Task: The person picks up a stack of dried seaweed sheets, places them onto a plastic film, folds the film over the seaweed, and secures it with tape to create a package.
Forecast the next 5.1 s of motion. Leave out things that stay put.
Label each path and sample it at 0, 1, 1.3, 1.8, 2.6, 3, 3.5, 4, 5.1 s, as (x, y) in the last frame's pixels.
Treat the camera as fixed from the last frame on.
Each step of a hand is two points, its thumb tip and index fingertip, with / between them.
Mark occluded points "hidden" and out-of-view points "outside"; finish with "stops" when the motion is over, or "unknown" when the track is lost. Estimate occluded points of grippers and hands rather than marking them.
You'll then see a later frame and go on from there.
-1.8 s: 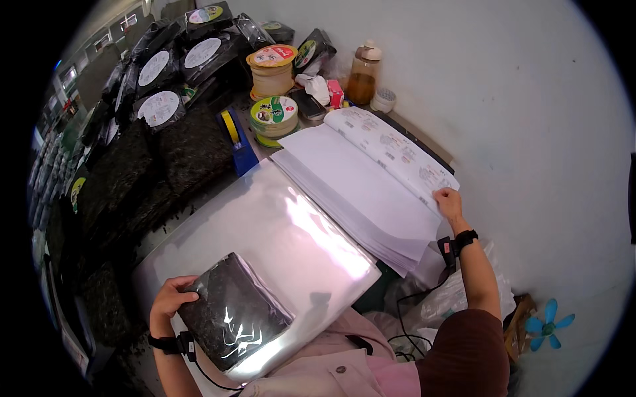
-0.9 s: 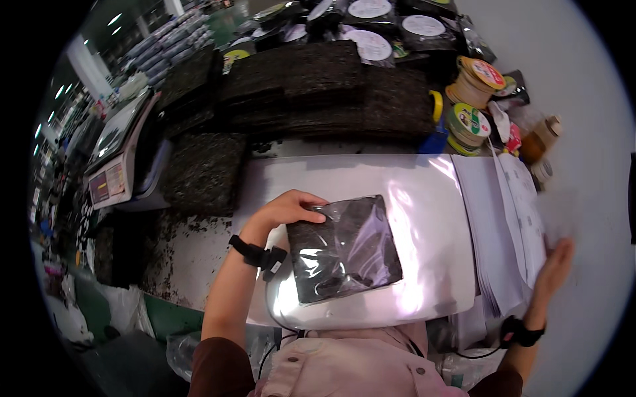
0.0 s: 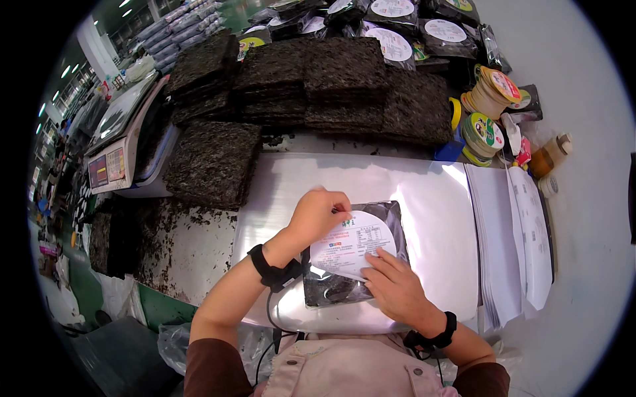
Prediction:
wrapped seaweed package: (355, 254) (365, 242) (378, 226) (360, 219) (362, 221) (361, 220) outside hidden hidden
stack of dried seaweed sheets: (203, 63) (203, 63) (203, 63) (203, 63) (205, 61) (202, 59) (217, 80) (353, 237) (345, 226)
left hand: (345, 219)/(346, 207) (320, 206)/(307, 173) (319, 201)/(317, 190) (288, 186)/(287, 173) (205, 70)/(204, 88) (205, 68)/(204, 80) (182, 131)/(200, 114) (315, 246)/(314, 234) (320, 229)/(303, 209)
right hand: (368, 287)/(366, 273) (404, 228)/(408, 217) (382, 269)/(402, 254) (395, 204)/(388, 209) (396, 203)/(390, 209) (395, 207)/(388, 206) (364, 61)/(352, 62) (431, 212)/(427, 212) (432, 187)/(440, 174)

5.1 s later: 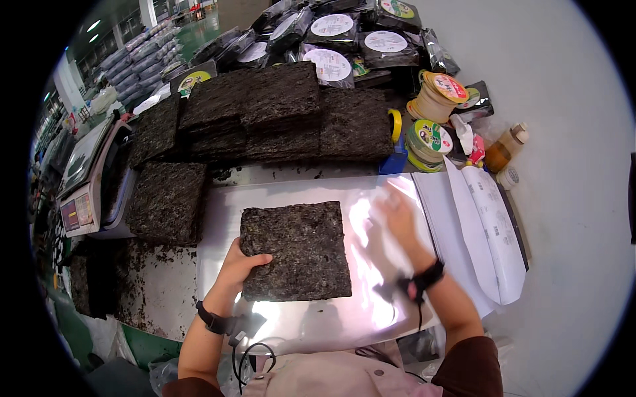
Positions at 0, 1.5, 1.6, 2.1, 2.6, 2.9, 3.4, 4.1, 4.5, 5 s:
stack of dried seaweed sheets: (295, 251) (249, 201) (254, 200) (253, 209) (301, 260) stops
clear plastic film sheet: (313, 258) (313, 258) (313, 258) (313, 258) (313, 258) (313, 258) (313, 258) (301, 264) (278, 273) (286, 265)
round green paper label with tan back: (432, 136) (321, 245) (314, 253) (308, 265) hidden hidden hidden hidden hidden hidden
left hand: (271, 258)/(256, 239) (209, 212)/(218, 206) (210, 212)/(219, 206) (216, 222)/(222, 212) (278, 262)/(272, 247) (276, 261)/(263, 240) (299, 289)/(305, 272) (298, 288)/(303, 273) (297, 283)/(299, 269) (282, 270)/(275, 273)
right hand: (377, 202)/(385, 188) (314, 215)/(316, 214) (304, 217)/(303, 214) (326, 252)/(332, 238) (349, 252)/(346, 245) (339, 257)/(340, 244) (379, 204)/(385, 197) (402, 198)/(411, 193) (322, 226)/(330, 216) (305, 286)/(304, 254)

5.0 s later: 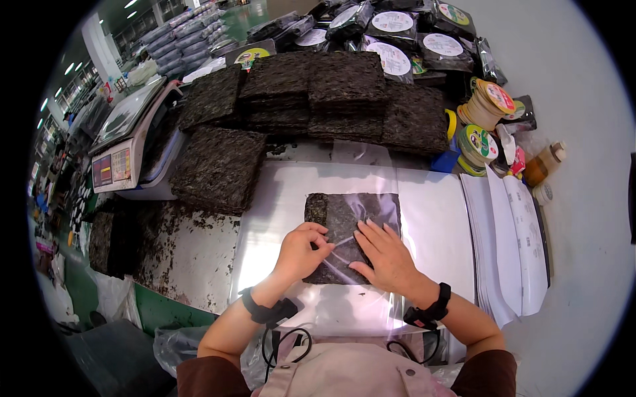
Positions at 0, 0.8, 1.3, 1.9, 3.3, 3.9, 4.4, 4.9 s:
clear plastic film sheet: (343, 241) (346, 238) (333, 242) (325, 246) (354, 238) stops
piece of clear tape: hidden hidden hidden hidden hidden hidden (453, 168) (359, 231)
left hand: (331, 248)/(324, 250) (381, 183)/(361, 166) (311, 169)/(305, 167) (261, 251)/(251, 247) (357, 291)/(359, 251) unknown
right hand: (353, 266)/(358, 234) (338, 292)/(338, 240) (339, 292)/(339, 239) (343, 285)/(341, 238) (415, 196)/(415, 197) (454, 145)/(453, 145) (453, 163)/(451, 165) (357, 234)/(368, 223)

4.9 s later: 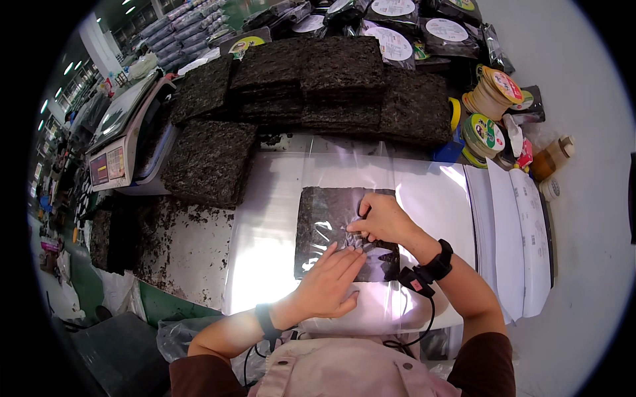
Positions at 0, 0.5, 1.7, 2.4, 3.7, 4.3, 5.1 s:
stack of dried seaweed sheets: (347, 233) (346, 232) (344, 281) (348, 276) (354, 262) (350, 277) (355, 281)
clear plastic film sheet: (347, 233) (346, 232) (348, 281) (348, 274) (355, 253) (351, 271) (356, 275)
left hand: (355, 294)/(363, 257) (317, 204)/(311, 203) (328, 336)/(327, 309) (326, 324)/(355, 296) (334, 241)/(330, 237) (312, 273)/(291, 270) (322, 298)/(316, 277)
right hand: (351, 230)/(363, 217) (385, 222)/(390, 212) (377, 293)/(373, 266) (360, 233)/(355, 219) (378, 251)/(392, 234) (381, 261)/(392, 252) (382, 304)/(400, 276)

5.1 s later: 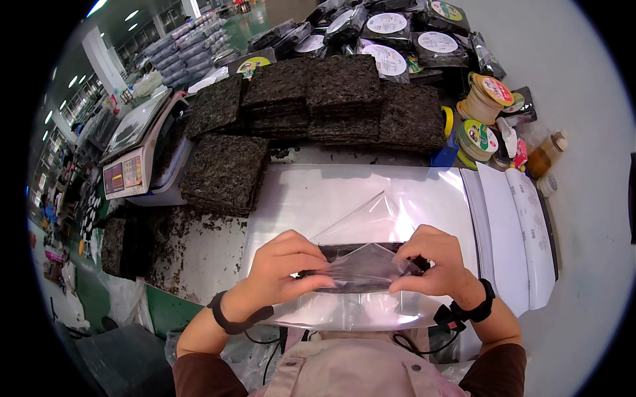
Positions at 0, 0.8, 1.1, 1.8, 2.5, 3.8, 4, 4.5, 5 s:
stack of dried seaweed sheets: (363, 268) (360, 259) (356, 248) (356, 253) (365, 241) (365, 233) (365, 232) (355, 229) (350, 232)
clear plastic film sheet: (363, 262) (359, 252) (356, 239) (356, 253) (365, 241) (365, 233) (365, 232) (355, 229) (350, 232)
piece of clear tape: hidden hidden hidden hidden hidden hidden (449, 155) (456, 160) (357, 220)
left hand: (333, 286)/(327, 265) (330, 254)/(325, 236) (335, 229)/(332, 225) (351, 281)/(366, 270) (350, 247)/(345, 216) (344, 241)/(347, 209) (344, 237)/(347, 205) (343, 214)/(339, 190) (344, 219)/(341, 191)
right hand: (388, 289)/(403, 262) (386, 258)/(410, 236) (384, 240)/(391, 227) (407, 240)/(397, 231) (368, 260)/(359, 264) (451, 139)/(451, 141) (450, 152)/(452, 151) (452, 159)/(450, 158) (361, 215)/(375, 219)

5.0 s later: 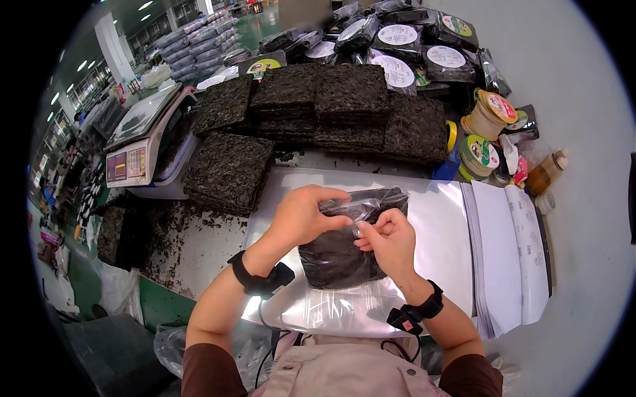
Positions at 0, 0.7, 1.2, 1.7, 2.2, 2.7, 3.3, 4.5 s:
stack of dried seaweed sheets: (350, 238) (330, 207) (356, 249) (365, 252) (365, 244) (364, 248) (370, 260) (365, 257)
clear plastic film sheet: (350, 238) (330, 207) (352, 261) (365, 255) (364, 256) (364, 258) (370, 260) (365, 257)
left hand: (345, 225)/(343, 197) (288, 221)/(299, 214) (323, 272)/(285, 222) (346, 278)/(305, 204) (302, 244)/(309, 212) (338, 290)/(303, 206) (340, 293)/(307, 228) (341, 326)/(368, 275)
right hand: (362, 223)/(375, 227) (443, 240)/(428, 239) (393, 280)/(411, 226) (412, 269)/(409, 210) (390, 279)/(430, 198) (412, 284)/(431, 224) (501, 262)/(494, 225) (372, 212)/(372, 203)

